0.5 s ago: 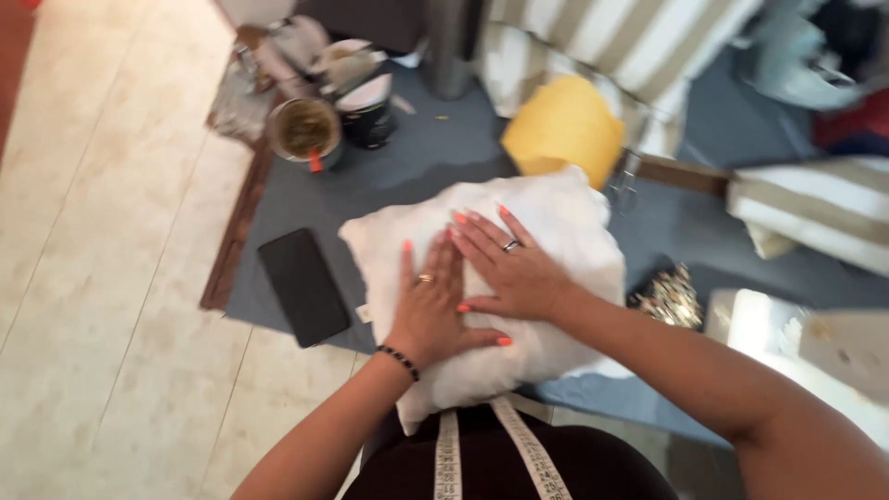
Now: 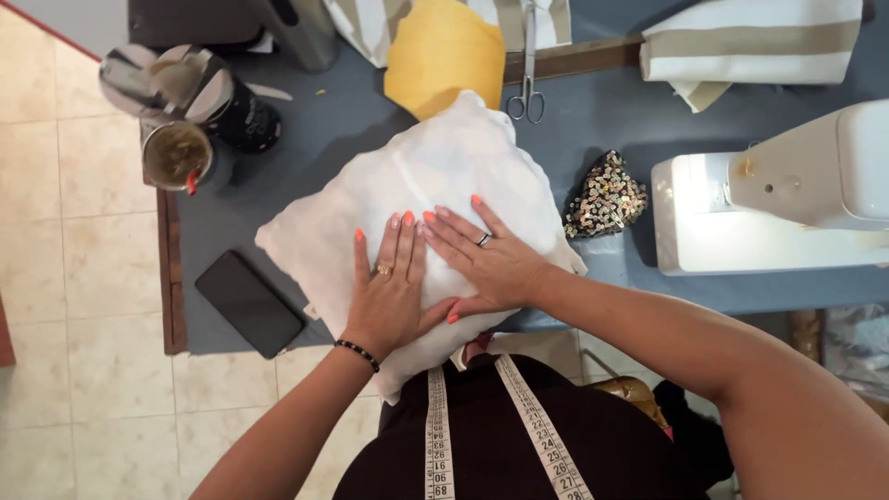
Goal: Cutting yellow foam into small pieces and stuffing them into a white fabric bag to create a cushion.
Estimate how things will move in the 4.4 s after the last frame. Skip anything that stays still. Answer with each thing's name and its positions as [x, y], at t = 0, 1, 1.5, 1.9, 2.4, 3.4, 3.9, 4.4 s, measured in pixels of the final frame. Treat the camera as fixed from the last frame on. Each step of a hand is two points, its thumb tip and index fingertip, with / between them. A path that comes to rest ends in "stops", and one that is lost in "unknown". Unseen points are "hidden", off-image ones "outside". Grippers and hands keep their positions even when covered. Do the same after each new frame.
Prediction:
stuffed white fabric cushion: [421, 233] [462, 220] [473, 206] [494, 205] [477, 196] [496, 191] [548, 231] [492, 326]
left hand: [458, 302]/[421, 227] [428, 343]/[491, 307] [456, 338]/[472, 295] [532, 89]/[532, 55] [521, 78]/[514, 88] [523, 67]/[518, 84] [278, 175]/[298, 181] [332, 353]/[344, 344]
right hand: [444, 322]/[423, 232] [584, 271]/[578, 266] [564, 308]/[569, 319] [580, 187]/[570, 178] [536, 133]/[535, 135] [588, 233]/[566, 194] [696, 289]/[710, 214] [647, 348]/[625, 242]

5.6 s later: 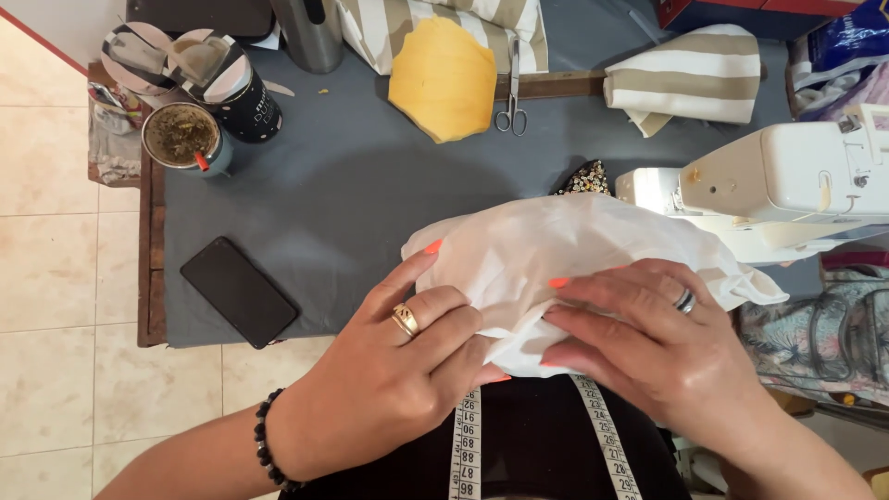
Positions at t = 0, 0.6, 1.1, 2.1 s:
stuffed white fabric cushion: [576, 271] [559, 268] [538, 259] [552, 266]
left hand: [503, 350]/[462, 350] [474, 343]/[433, 339] [438, 315]/[423, 326] [454, 314]/[475, 309]
right hand: [545, 354]/[559, 318] [544, 335]/[541, 333] [486, 311]/[481, 295] [497, 342]/[519, 327]

